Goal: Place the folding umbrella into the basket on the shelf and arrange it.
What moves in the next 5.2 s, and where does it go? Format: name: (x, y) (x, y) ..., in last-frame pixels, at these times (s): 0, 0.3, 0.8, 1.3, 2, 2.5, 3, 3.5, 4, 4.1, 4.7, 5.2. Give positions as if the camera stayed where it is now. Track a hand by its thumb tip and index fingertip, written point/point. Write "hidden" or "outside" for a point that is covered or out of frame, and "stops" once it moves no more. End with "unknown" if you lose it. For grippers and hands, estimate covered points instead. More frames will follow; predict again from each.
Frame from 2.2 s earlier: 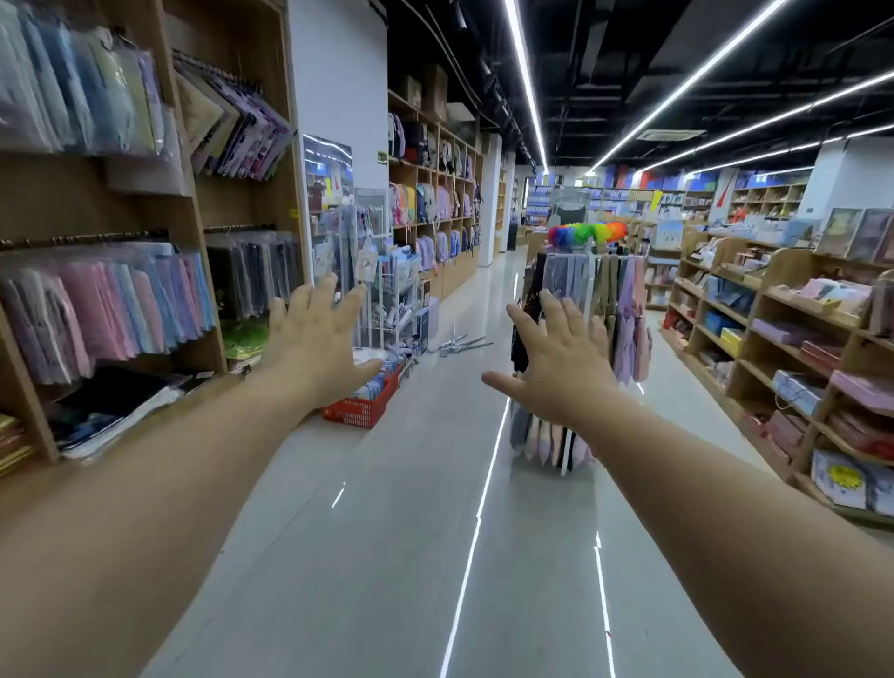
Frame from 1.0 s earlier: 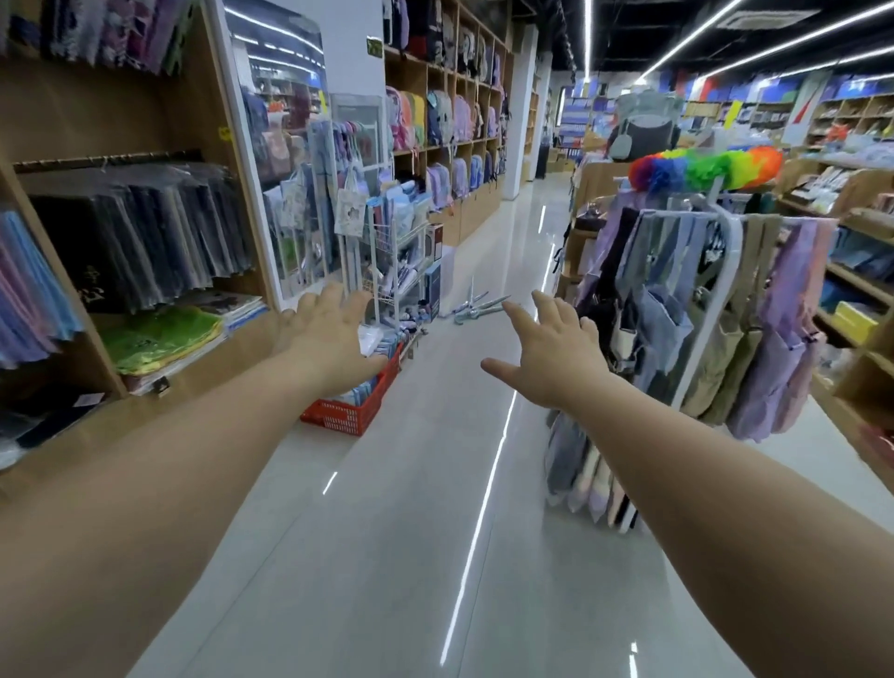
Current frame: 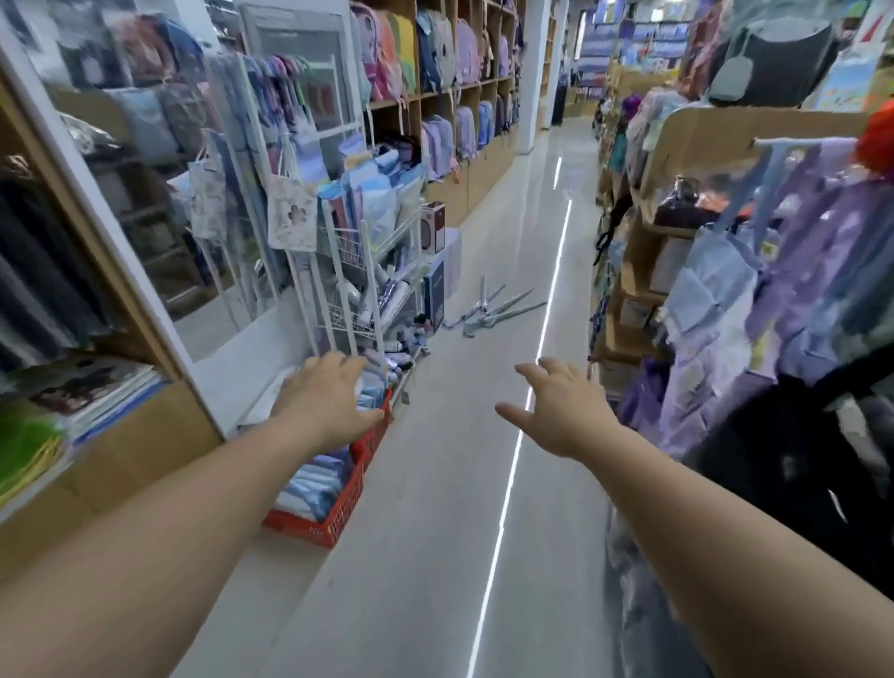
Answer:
lavender folding umbrella with small bear print: hidden hidden hidden (374, 292) (374, 292) (374, 292) (374, 292) (372, 295) (373, 294) (373, 294) (377, 278) (386, 274)
navy floral folding umbrella: hidden hidden (384, 299) (384, 299) (384, 299) (384, 299) (384, 299) (385, 297) (384, 300) (384, 300) (398, 261) (401, 262)
left hand: (386, 409)/(367, 361) (417, 326)/(395, 301) (423, 268)/(412, 265) (431, 251)/(415, 254) (404, 271)/(389, 282) (404, 283)/(388, 288) (383, 293)/(368, 296) (370, 305)/(360, 296) (369, 305)/(360, 298) (370, 303)/(361, 297) (377, 289)/(367, 284) (385, 286)/(375, 279)
right hand: (496, 402)/(519, 362) (488, 311)/(499, 295) (479, 264)/(487, 262) (463, 240)/(465, 242) (410, 259)/(409, 264) (406, 273)/(395, 274) (389, 287)/(382, 286) (390, 292)/(381, 289) (389, 297)/(379, 294) (388, 296)/(378, 293) (408, 257)/(401, 251) (406, 264)/(403, 257)

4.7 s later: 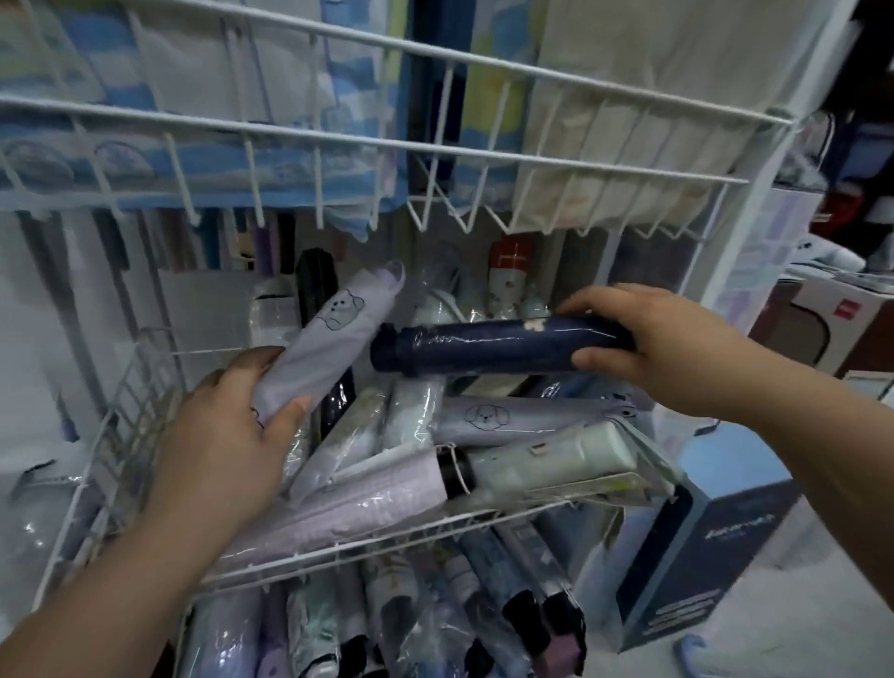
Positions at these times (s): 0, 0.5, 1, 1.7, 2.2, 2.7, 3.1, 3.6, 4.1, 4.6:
lavender folding umbrella with small bear print: (319, 352) (387, 368) (271, 346) (199, 472) (194, 450) (173, 447) hidden hidden hidden hidden
navy floral folding umbrella: (503, 345) (536, 362) (536, 367) stops
pale pink folding umbrella with black handle: (349, 507) (349, 507) (349, 507) (288, 536) (306, 534) (303, 537) (267, 445) (139, 485) (118, 495) (118, 497)
left hand: (301, 402)/(277, 353) (363, 414)/(342, 361) (267, 382)/(242, 324) (215, 473)/(214, 423) (191, 494)/(199, 452) (249, 510)/(253, 496) (201, 451)/(190, 390) (209, 499)/(170, 418) (149, 528)/(137, 446) (118, 549)/(139, 533)
right hand: (572, 355)/(557, 315) (559, 386)/(575, 352) (402, 358)/(417, 319) (292, 535)/(283, 484) (303, 533)/(297, 491) (302, 528)/(280, 482) (261, 410)/(253, 351) (191, 421)/(200, 393) (169, 470)/(190, 415) (184, 469)/(180, 419)

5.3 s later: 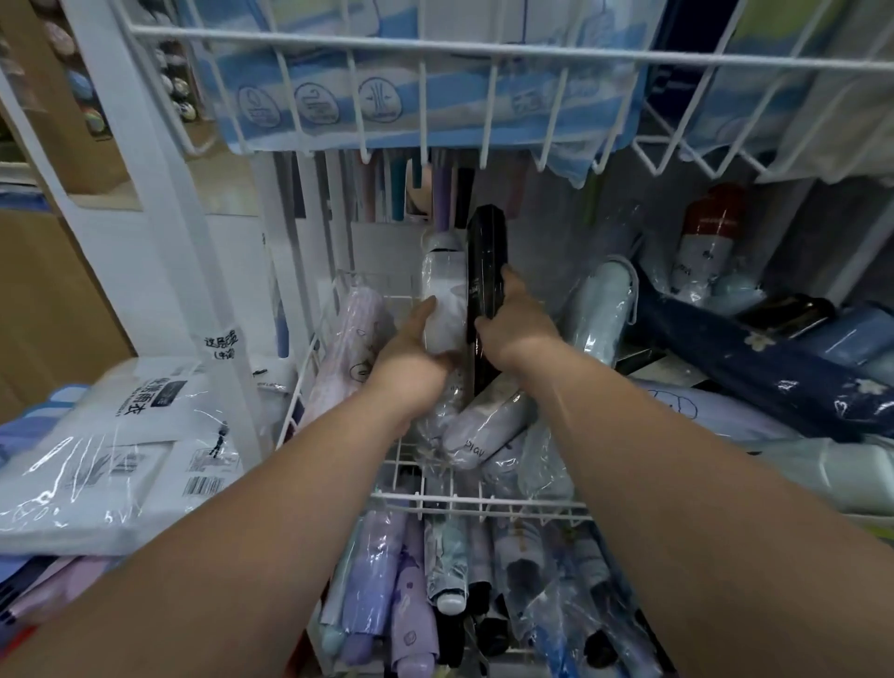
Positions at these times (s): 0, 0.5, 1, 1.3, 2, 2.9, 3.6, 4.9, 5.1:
white folding umbrella in clear wrap: (443, 322) (428, 341) (401, 372) (405, 400) (407, 394) (390, 440) stops
black folding umbrella in clear wrap: (485, 294) (482, 301) (471, 306) (463, 311) (459, 310) (415, 370) (380, 387) (397, 369) (397, 369)
off-white folding umbrella with beige tag: (489, 419) (489, 419) (489, 419) (489, 419) (489, 419) (489, 419) hidden (505, 420) (502, 407)
grey-green folding umbrella in clear wrap: (584, 363) (584, 363) (584, 363) (584, 363) (584, 363) (584, 363) (584, 363) (582, 384) (589, 380)
left hand: (459, 352)/(433, 291) (428, 364)/(420, 285) (415, 397)/(412, 321) (419, 429)/(432, 364) (424, 443)/(435, 379) (359, 378)/(370, 349) (386, 425)/(384, 349) (536, 407)/(546, 347) (516, 400)/(539, 336)
right hand: (485, 321)/(507, 262) (489, 333)/(510, 259) (478, 345)/(502, 269) (475, 348)/(480, 293) (459, 353)/(470, 286) (402, 376)/(435, 318) (385, 383)/(385, 350) (561, 377)/(597, 295) (571, 372)/(610, 291)

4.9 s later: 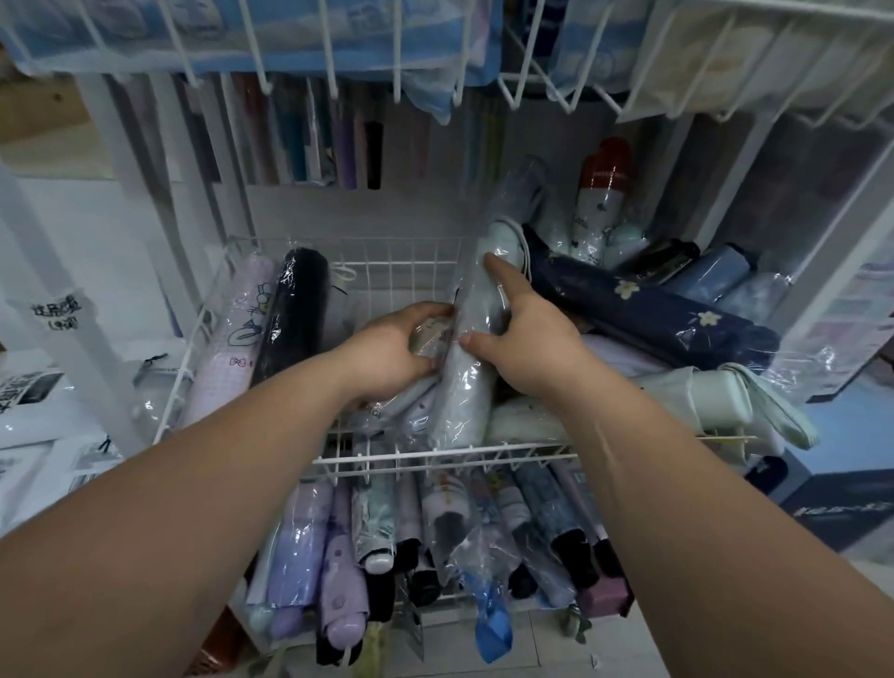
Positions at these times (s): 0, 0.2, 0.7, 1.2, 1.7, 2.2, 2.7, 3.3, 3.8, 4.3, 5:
navy floral folding umbrella: (645, 310) (645, 310) (645, 310) (645, 310) (645, 310) (645, 310) (645, 310) (645, 310) (645, 310) (645, 310) (583, 316)
off-white folding umbrella with beige tag: (408, 377) (404, 365) (360, 369) (375, 372) (377, 371) (360, 364) (370, 369) stops
grey-green folding umbrella in clear wrap: (478, 335) (484, 330) (463, 330) (466, 335) (475, 338) (474, 336) (424, 309) (339, 353) (340, 357) (335, 358) (358, 356)
pale mint folding umbrella with wrist strap: (650, 405) (650, 405) (650, 405) (650, 405) (650, 405) (650, 405) (650, 405) (650, 405) (650, 405) (650, 405) (602, 402)
left hand: (443, 363)/(451, 305) (423, 358)/(443, 293) (387, 353)/(392, 313) (370, 383)/(376, 342) (394, 412)/(410, 357) (382, 401)/(386, 335) (346, 381)/(331, 317) (311, 369)/(301, 305) (326, 386)/(315, 308) (344, 413)/(334, 318) (590, 452)/(605, 368)
right hand: (461, 331)/(493, 249) (471, 326)/(504, 243) (456, 327)/(480, 240) (459, 331)/(479, 244) (459, 331)/(483, 244) (457, 332)/(482, 244) (420, 303)/(427, 202) (326, 332)/(354, 288) (331, 345)/(356, 300) (348, 337)/(366, 293) (602, 330)/(576, 281)

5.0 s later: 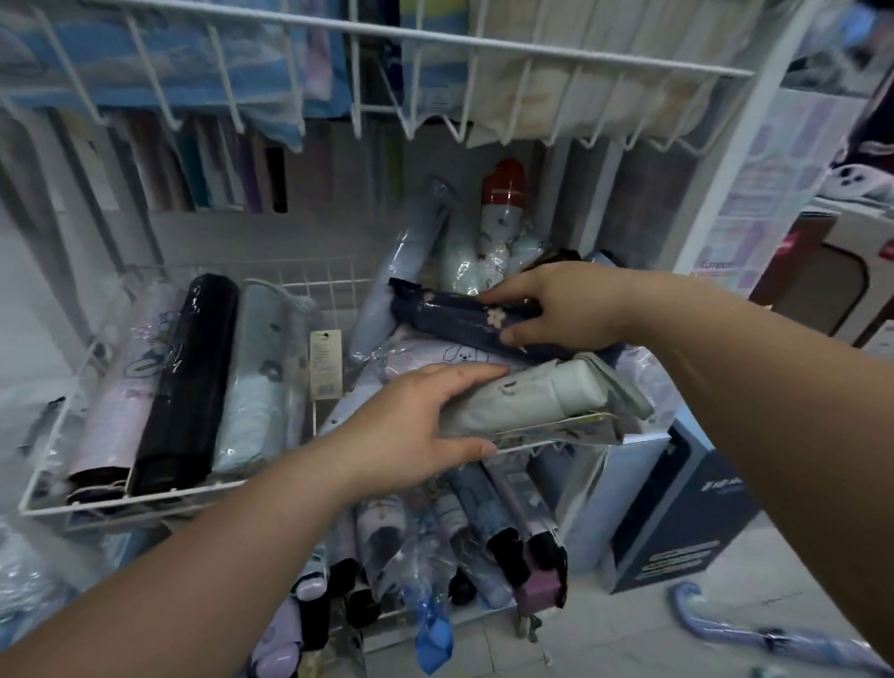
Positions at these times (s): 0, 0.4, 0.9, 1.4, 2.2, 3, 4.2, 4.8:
navy floral folding umbrella: (496, 323) (498, 285) (486, 291) (329, 297) (152, 361) (76, 402) stops
pale mint folding umbrella with wrist strap: (510, 401) (499, 339) (371, 325) (208, 321) (75, 395) (42, 321) stops
periwinkle folding umbrella in clear wrap: (398, 280) (398, 280) (398, 280) (398, 280) (398, 280) (399, 280) (375, 259) (220, 283)
lilac folding umbrella with dog face print: (447, 356) (447, 356) (447, 356) (447, 356) (447, 356) (482, 352) (508, 281) (326, 243)
left hand: (492, 449)/(503, 368) (477, 385)/(487, 320) (387, 287)/(385, 257) (242, 233)/(219, 174) (198, 323)/(203, 289) (393, 360)/(387, 313) (377, 277)/(364, 202) (230, 256)/(210, 176)
right hand: (498, 333)/(476, 290) (542, 295)/(507, 266) (470, 273)/(466, 232) (330, 294)/(340, 252) (199, 367)/(216, 311) (466, 378)/(446, 327) (490, 302)/(479, 257) (340, 251)/(335, 194)

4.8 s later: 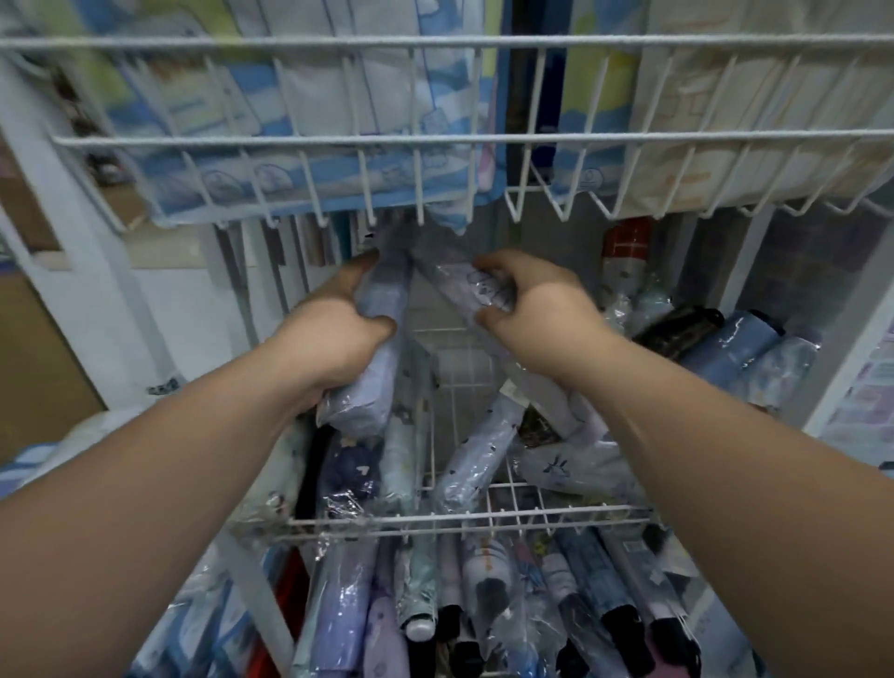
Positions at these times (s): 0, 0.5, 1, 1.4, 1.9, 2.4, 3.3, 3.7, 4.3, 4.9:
periwinkle folding umbrella in clear wrap: (373, 335) (295, 398) (298, 403) (309, 410) (292, 415) (298, 413) (300, 413) (308, 412) (305, 413) (430, 371)
lilac folding umbrella with dog face print: (500, 322) (374, 386) (374, 395) (377, 401) (364, 399) (367, 401) (398, 394) (451, 410) (432, 414) (439, 495)
pale blue dotted folding umbrella with tag: (482, 450) (482, 450) (482, 450) (484, 447) (451, 440) (443, 440) (451, 464) hidden hidden hidden
left hand: (386, 314)/(374, 246) (338, 363)/(328, 324) (386, 384)/(399, 346) (391, 402)/(406, 357) (372, 400)/(390, 352) (377, 400)/(394, 352) (377, 381)/(353, 333) (366, 411)/(323, 334) (350, 415)/(335, 328) (448, 366)/(430, 289)
right hand: (479, 310)/(476, 258) (360, 330)/(378, 311) (379, 361)/(382, 330) (489, 405)/(510, 386) (432, 443)/(443, 406) (432, 471)/(451, 386) (391, 375)/(417, 330) (442, 403)/(468, 356) (433, 385)/(442, 353) (475, 343)/(472, 324)

